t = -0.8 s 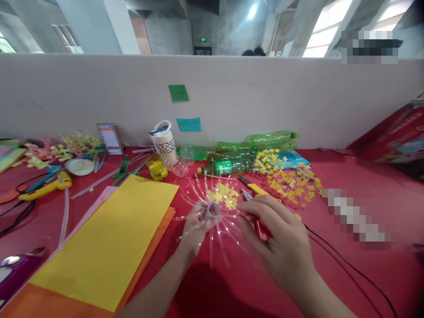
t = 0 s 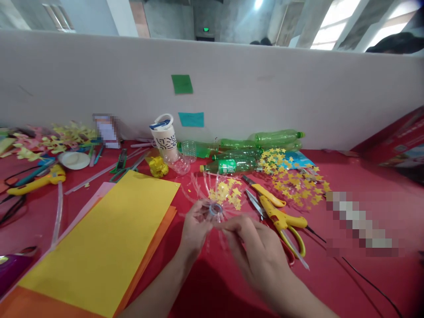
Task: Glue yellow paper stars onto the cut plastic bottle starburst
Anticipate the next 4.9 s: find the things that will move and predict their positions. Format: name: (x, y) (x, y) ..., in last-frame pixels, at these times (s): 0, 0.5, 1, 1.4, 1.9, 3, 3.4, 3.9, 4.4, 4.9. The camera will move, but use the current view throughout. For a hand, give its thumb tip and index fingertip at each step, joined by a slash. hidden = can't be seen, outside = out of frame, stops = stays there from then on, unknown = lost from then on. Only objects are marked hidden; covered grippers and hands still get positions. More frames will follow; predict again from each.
right hand: (230, 233)/(220, 234) (234, 223)/(228, 218) (236, 220)/(229, 214) (236, 224)/(227, 218) (236, 223)/(226, 213) (231, 225)/(224, 222) (231, 225)/(224, 216) (234, 223)/(225, 219) (235, 227)/(224, 229) (235, 225)/(226, 216)

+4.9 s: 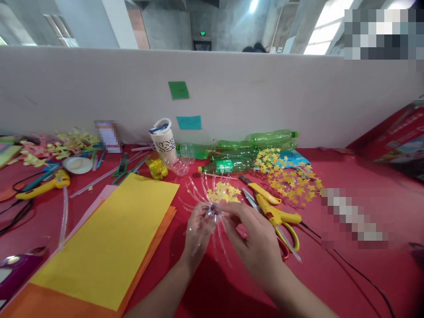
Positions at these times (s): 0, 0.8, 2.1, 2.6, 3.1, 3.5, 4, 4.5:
clear cut plastic bottle starburst: (214, 210) (215, 206) (204, 222) stops
yellow paper star: hidden hidden hidden hidden hidden (235, 202) (220, 217) (219, 221)
left hand: (220, 216)/(214, 209) (219, 214)/(211, 205) (184, 214)/(184, 200) (182, 207)/(182, 205) (168, 200)/(167, 195) (168, 202)/(169, 197) (214, 222)/(215, 224) (220, 224)/(217, 233)
right hand: (228, 220)/(220, 212) (253, 217)/(245, 208) (221, 222)/(213, 222) (245, 204)/(241, 208) (236, 207)/(237, 210) (238, 205)/(238, 209) (227, 215)/(225, 220) (223, 233)/(216, 230)

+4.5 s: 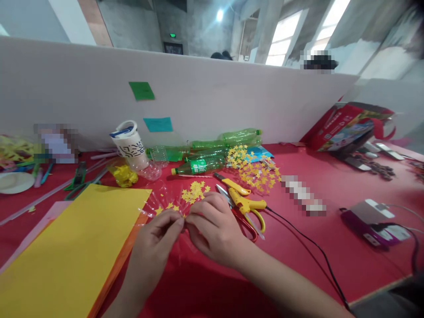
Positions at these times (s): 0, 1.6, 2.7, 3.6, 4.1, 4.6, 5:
yellow hot glue gun: (246, 204) (224, 192) (227, 196) (228, 197) (228, 198) (237, 209) (234, 207)
yellow paper star: (185, 217) (170, 198) (189, 187) (189, 187) (188, 189) (187, 198) (193, 204)
left hand: (186, 219)/(184, 229) (168, 201)/(169, 202) (188, 190)/(190, 196) (187, 190)/(190, 196) (186, 189)/(188, 196) (186, 193)/(187, 195) (194, 202)/(192, 206)
right hand: (188, 228)/(182, 227) (218, 206)/(218, 206) (221, 205)/(223, 214) unknown

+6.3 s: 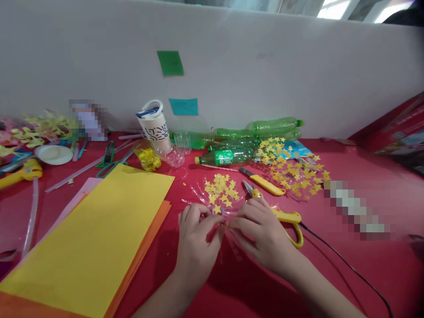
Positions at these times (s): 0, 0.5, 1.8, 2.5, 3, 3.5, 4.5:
clear cut plastic bottle starburst: (219, 217) (220, 218) (222, 216) (227, 217) (228, 218) (228, 216) (234, 212)
yellow paper star: (224, 223) (226, 226) (224, 221) (230, 224) (231, 220) (229, 220) (236, 220)
left hand: (218, 222)/(224, 220) (217, 226)/(226, 223) (220, 224)/(225, 224) (224, 225)/(230, 224) (226, 224)/(228, 226) (224, 223)/(225, 226) (225, 205)/(231, 197)
right hand: (233, 227)/(229, 231) (235, 225)/(234, 230) (235, 230)/(225, 227) (236, 222)/(236, 228) (237, 219)/(238, 224) (240, 228)/(232, 225) (243, 209)/(249, 206)

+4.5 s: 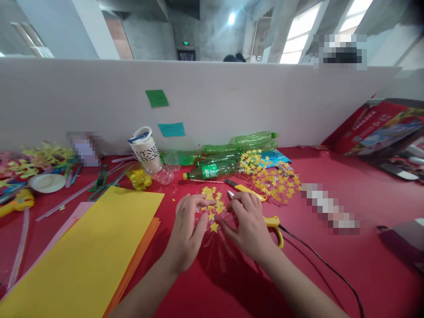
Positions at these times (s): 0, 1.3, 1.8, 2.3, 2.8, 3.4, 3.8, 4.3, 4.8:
clear cut plastic bottle starburst: (216, 221) (220, 226) (221, 226) (223, 228) (224, 227) (225, 228) (225, 227) (214, 232) (216, 231)
yellow paper star: (215, 227) (220, 233) (223, 232) (225, 235) (225, 233) (226, 236) (224, 236) (207, 232) (212, 231)
left hand: (203, 214)/(208, 207) (212, 213)/(214, 210) (212, 214)/(215, 212) (214, 216)/(220, 213) (220, 216)/(224, 209) (221, 217)/(226, 210) (221, 213)/(229, 210) (211, 197)/(206, 207) (206, 212)/(201, 213)
right hand: (223, 217)/(228, 214) (227, 217)/(227, 220) (226, 218)/(227, 221) (232, 220)/(227, 220) (233, 220)/(228, 221) (234, 222)/(229, 222) (237, 226)/(232, 226) (226, 232)/(227, 235) (241, 218)/(238, 220)

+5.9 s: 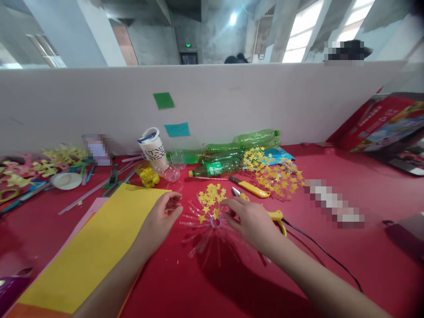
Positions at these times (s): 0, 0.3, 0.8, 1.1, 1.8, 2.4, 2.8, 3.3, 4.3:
clear cut plastic bottle starburst: (215, 223) (216, 223) (217, 222) (216, 226) (212, 208) (208, 208) (211, 208) stops
left hand: (182, 206)/(180, 198) (185, 211)/(183, 209) (199, 217)/(203, 211) (190, 218)/(193, 212) (216, 213)/(214, 201) (213, 212)/(210, 203) (215, 215)/(211, 202) (216, 217)/(213, 205) (216, 218)/(213, 206)
right hand: (229, 212)/(223, 208) (227, 218)/(226, 220) (231, 227)/(228, 229) (233, 221)/(233, 223) (227, 222)/(223, 217) (221, 226)/(211, 227) (224, 219)/(216, 215) (228, 217)/(225, 213) (228, 217)/(221, 214)

